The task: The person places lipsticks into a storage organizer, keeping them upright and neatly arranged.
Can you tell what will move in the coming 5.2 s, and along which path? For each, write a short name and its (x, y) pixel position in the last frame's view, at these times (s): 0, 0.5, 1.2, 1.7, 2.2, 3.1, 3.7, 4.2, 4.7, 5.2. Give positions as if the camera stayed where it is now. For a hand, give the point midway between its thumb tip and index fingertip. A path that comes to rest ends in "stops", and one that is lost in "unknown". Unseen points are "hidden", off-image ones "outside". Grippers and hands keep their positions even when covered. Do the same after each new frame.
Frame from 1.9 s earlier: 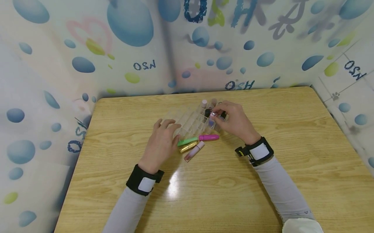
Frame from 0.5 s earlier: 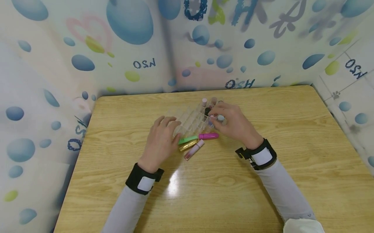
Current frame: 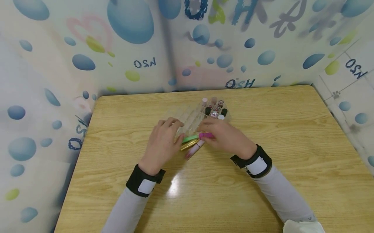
pale pink lip gloss tube: (195, 150) (193, 150) (195, 149) (197, 146) (199, 141) (201, 138) (201, 133) (205, 125) (209, 117) (211, 115)
left hand: (180, 131) (183, 140) (188, 152) (188, 149) (189, 145) (195, 143) (197, 141) (187, 132) (177, 128) (177, 128)

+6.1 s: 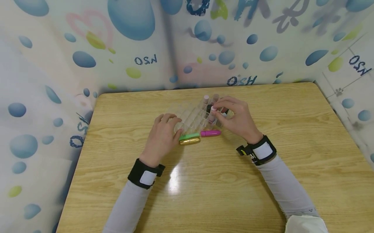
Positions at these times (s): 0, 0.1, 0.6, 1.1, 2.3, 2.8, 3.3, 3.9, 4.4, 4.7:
left hand: (178, 126) (178, 126) (178, 126) (178, 126) (178, 126) (178, 125) (179, 132) (181, 143) (182, 146) (184, 147)
right hand: (210, 111) (210, 111) (210, 114) (209, 116) (208, 117) (208, 119) (195, 135) (190, 144) stops

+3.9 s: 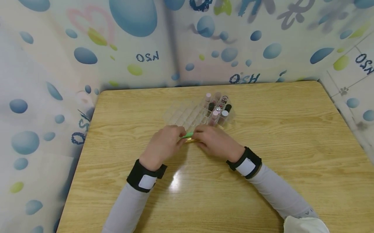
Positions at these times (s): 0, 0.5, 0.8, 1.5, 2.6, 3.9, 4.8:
gold lipstick: (191, 140) (190, 141) (191, 143) (195, 139) (198, 134) (204, 127) (204, 116)
left hand: (182, 141) (184, 144) (185, 146) (188, 143) (195, 140) (181, 124) (179, 128)
right hand: (191, 142) (192, 143) (192, 144) (194, 140) (195, 134) (202, 124) (202, 112)

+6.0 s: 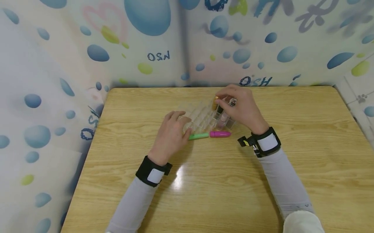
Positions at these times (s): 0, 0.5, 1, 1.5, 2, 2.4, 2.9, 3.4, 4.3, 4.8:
right hand: (213, 99) (212, 97) (211, 101) (209, 103) (210, 104) (209, 105) (209, 105) (209, 105) (215, 103) (220, 119)

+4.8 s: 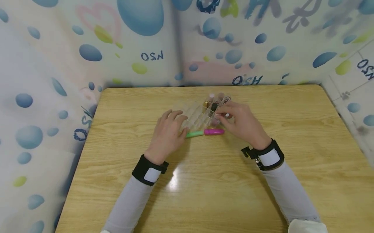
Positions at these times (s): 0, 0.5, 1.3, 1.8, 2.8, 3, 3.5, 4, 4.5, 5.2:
magenta lipstick: (214, 132) (214, 132) (214, 134) (214, 135) (209, 138) (209, 137) (208, 137) (208, 135) (210, 133) (213, 128)
left hand: (184, 123) (191, 128) (198, 137) (199, 139) (199, 142) (199, 141) (200, 142) (202, 141) (198, 134) (185, 122)
right hand: (213, 116) (215, 128) (213, 135) (212, 136) (207, 140) (207, 138) (206, 138) (203, 134) (207, 132) (210, 127)

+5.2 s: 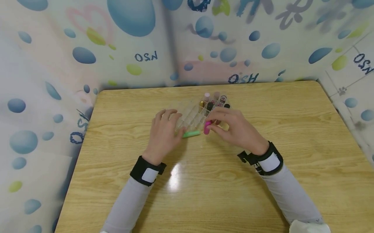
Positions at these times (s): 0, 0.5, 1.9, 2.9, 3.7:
magenta lipstick: (207, 127) (207, 119) (206, 107) (204, 112) (204, 113)
right hand: (204, 127) (205, 117) (203, 103) (200, 110) (200, 112)

